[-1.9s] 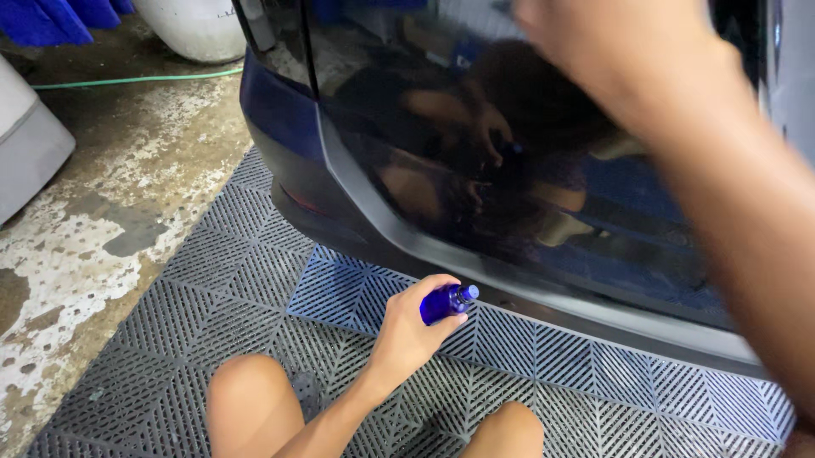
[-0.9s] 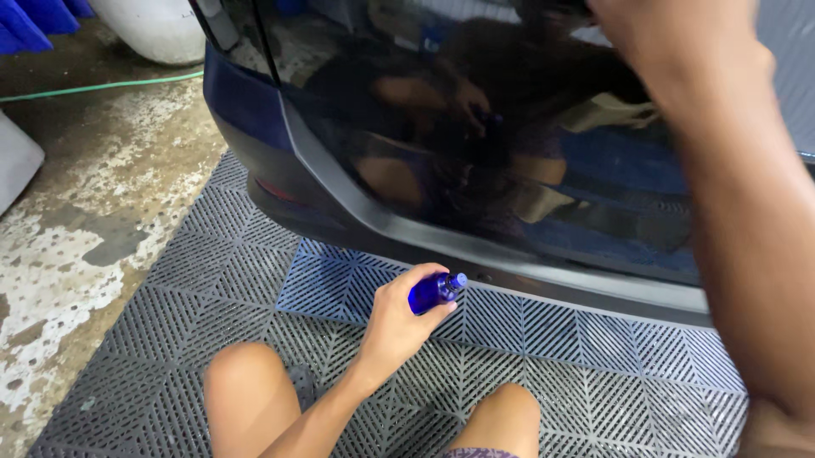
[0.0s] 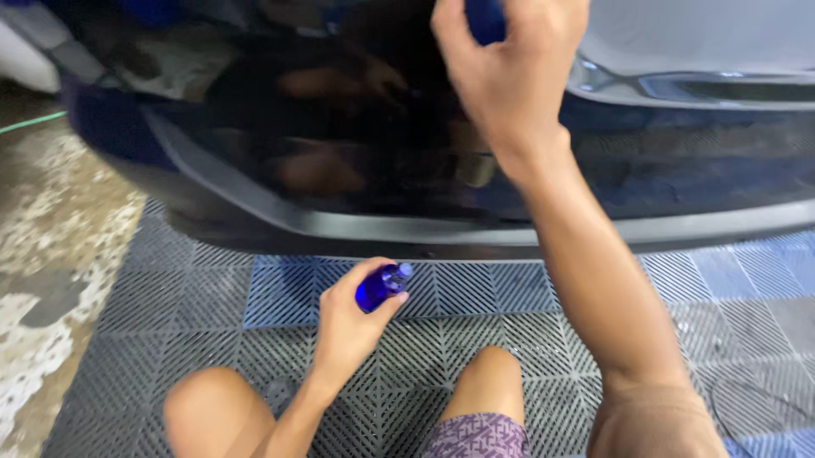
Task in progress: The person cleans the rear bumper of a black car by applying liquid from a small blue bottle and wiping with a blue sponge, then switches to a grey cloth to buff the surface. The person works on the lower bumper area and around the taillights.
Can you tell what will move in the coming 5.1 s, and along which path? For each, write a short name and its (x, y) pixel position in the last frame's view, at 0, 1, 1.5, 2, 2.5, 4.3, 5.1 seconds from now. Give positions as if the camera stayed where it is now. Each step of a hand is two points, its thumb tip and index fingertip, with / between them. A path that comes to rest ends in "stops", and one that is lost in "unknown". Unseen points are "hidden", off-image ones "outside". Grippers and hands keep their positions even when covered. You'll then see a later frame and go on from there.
small blue bottle: (379, 286) (448, 318) (555, 331) (583, 371) (645, 357) (711, 269) (703, 261)
blue applicator sponge: (485, 19) (686, 160) (569, 357) (583, 384) (649, 352) hidden outside
left hand: (405, 295)/(390, 263) (474, 325)/(463, 288) (543, 347)/(569, 312) (563, 380)/(597, 356) (633, 366)/(660, 340) (732, 276)/(711, 248) (725, 271)/(704, 245)
right hand: outside (685, 185)/(699, 169) (586, 364)/(577, 340) (603, 389)/(601, 372) (667, 356)/(662, 341) unknown

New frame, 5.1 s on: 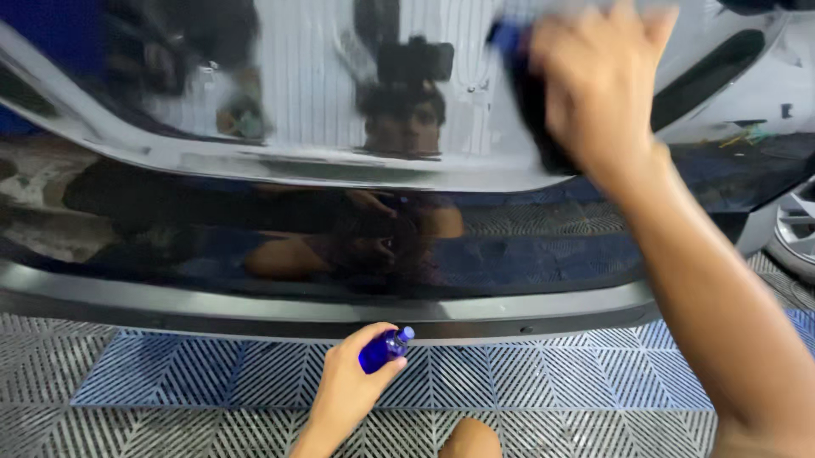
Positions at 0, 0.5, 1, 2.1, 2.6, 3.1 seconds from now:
small blue bottle: (383, 349) (377, 351) (371, 350) (375, 361) (400, 360) (395, 365)
blue applicator sponge: (513, 42) hidden hidden hidden (584, 157) (690, 135)
left hand: (402, 363)/(391, 330) (396, 361)/(385, 330) (390, 361)/(379, 328) (396, 372)/(383, 338) (421, 371)/(410, 337) (416, 375)/(403, 341)
right hand: (550, 66)/(526, 57) (488, 51)/(464, 42) unknown

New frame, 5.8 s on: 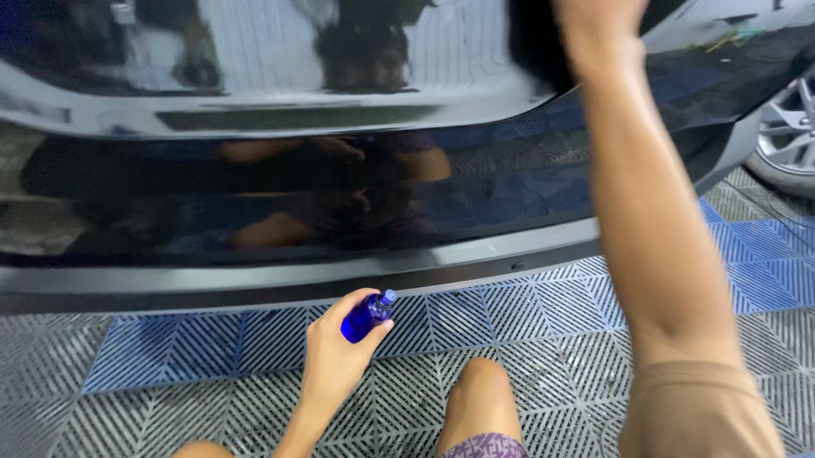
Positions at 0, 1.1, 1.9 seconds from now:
small blue bottle: (367, 317) (342, 320) (221, 339)
blue applicator sponge: hidden (339, 40) outside
left hand: (390, 322)/(373, 291) (366, 326)/(350, 295) (247, 340)/(226, 314)
right hand: (556, 7)/outside (365, 57)/(364, 22) (1, 44)/outside

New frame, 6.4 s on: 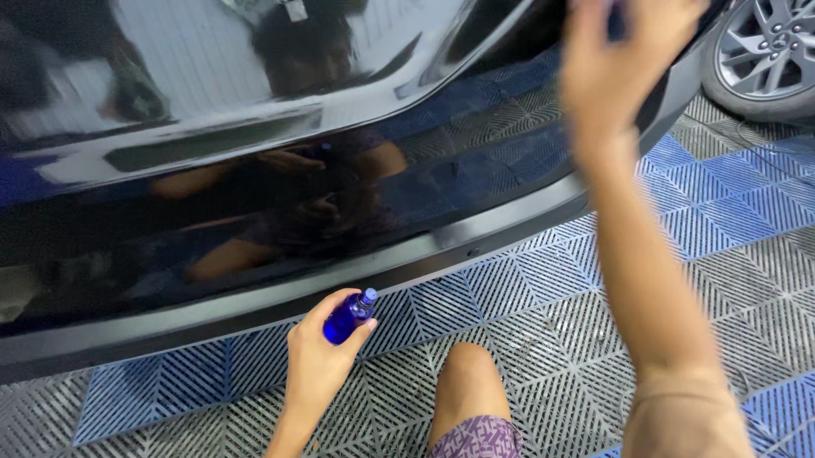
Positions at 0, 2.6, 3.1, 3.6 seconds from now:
small blue bottle: (348, 317) (207, 349) (224, 339) (232, 337)
left hand: (372, 322)/(353, 294) (232, 347)/(210, 320) (251, 341)/(229, 314) (259, 336)/(239, 312)

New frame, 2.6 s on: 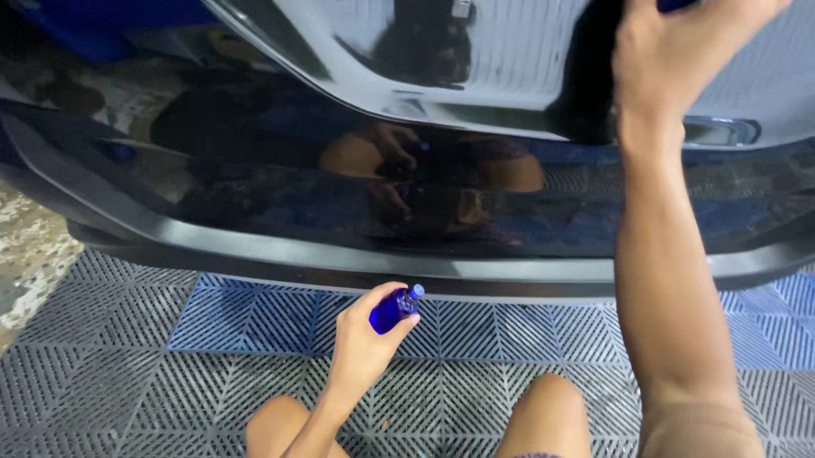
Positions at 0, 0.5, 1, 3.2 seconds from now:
small blue bottle: (395, 309) (409, 306) (417, 307) (478, 320)
left hand: (416, 316)/(402, 285) (431, 317)/(417, 285) (441, 315)/(426, 286) (498, 332)/(489, 300)

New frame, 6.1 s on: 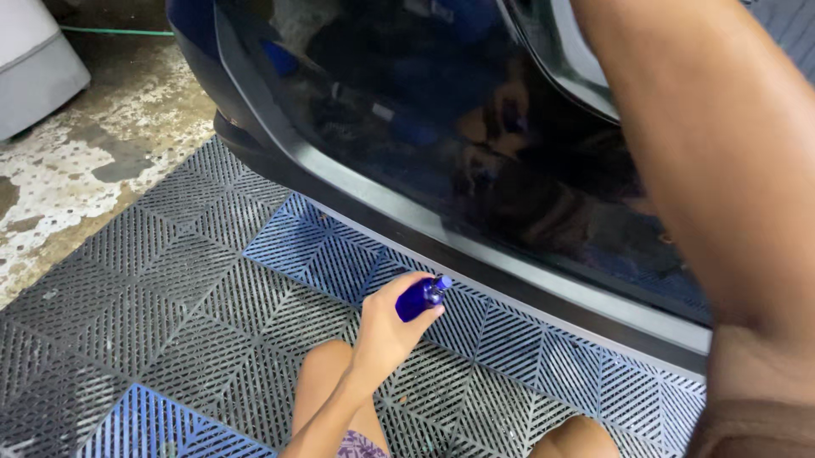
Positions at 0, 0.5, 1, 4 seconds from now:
small blue bottle: (420, 298) (418, 299) (451, 300) (467, 299)
left hand: (441, 308)/(430, 277) (439, 309)/(428, 276) (470, 312)/(463, 278) (486, 314)/(478, 284)

